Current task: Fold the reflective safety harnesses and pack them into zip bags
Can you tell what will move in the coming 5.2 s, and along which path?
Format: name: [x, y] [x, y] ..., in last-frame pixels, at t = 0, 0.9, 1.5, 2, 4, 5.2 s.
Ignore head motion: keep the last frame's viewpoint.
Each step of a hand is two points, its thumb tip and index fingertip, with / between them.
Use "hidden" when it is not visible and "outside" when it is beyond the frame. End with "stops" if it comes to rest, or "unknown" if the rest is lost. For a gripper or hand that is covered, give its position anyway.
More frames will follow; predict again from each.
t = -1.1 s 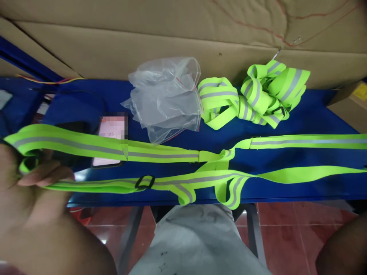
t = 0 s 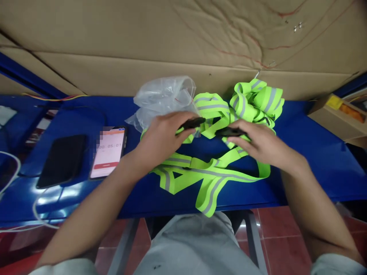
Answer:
neon green reflective harness: [206, 164] [207, 166] [220, 145] [215, 134] [212, 136] [208, 142]
right hand: [234, 144]/[229, 131] [222, 146]/[221, 142] [256, 69]/[249, 59] unknown

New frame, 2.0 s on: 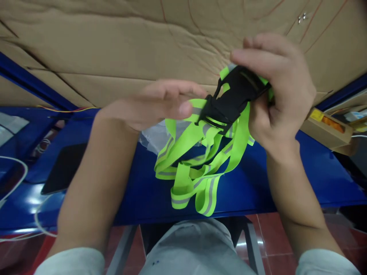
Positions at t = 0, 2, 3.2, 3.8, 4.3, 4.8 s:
neon green reflective harness: [209, 141] [208, 144] [205, 149] [200, 145] [204, 142] [203, 135]
left hand: [204, 105]/[216, 99] [228, 120]/[213, 78] [214, 118]/[210, 106] unknown
right hand: [258, 81]/[229, 58] [229, 83]/[225, 89] [234, 100]/[238, 121] [283, 77]/[268, 124] [258, 62]/[244, 106] [248, 70]/[223, 102]

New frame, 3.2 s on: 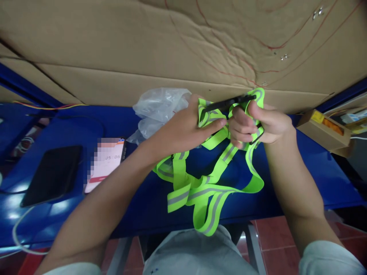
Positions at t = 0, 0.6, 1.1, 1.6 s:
neon green reflective harness: [213, 157] [212, 155] [214, 149] [216, 144]
right hand: [254, 105]/[252, 127] [329, 81]/[296, 135] [291, 60]/[265, 112] [274, 69]/[239, 105]

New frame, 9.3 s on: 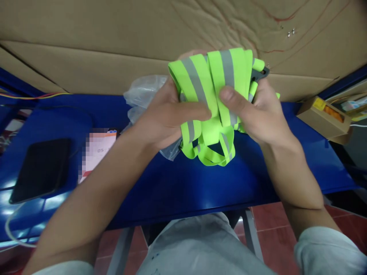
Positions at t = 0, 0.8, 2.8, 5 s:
neon green reflective harness: [213, 103] [222, 92] [205, 118] [214, 95]
right hand: [225, 88]/[220, 59] [225, 84]/[221, 88] [212, 128]/[192, 83] [215, 91]/[221, 51]

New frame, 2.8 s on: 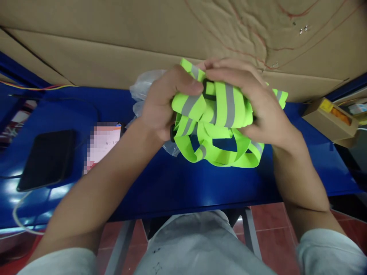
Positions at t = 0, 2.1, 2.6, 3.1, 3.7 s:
neon green reflective harness: [213, 113] [222, 90] [200, 71] [229, 95] [225, 97]
left hand: [202, 84]/[221, 64] [235, 104]/[226, 59] [216, 76]/[202, 53] [229, 108]/[238, 65] [210, 130]/[240, 79]
right hand: [219, 123]/[203, 75] [225, 85]/[233, 44] [198, 101]/[199, 112] unknown

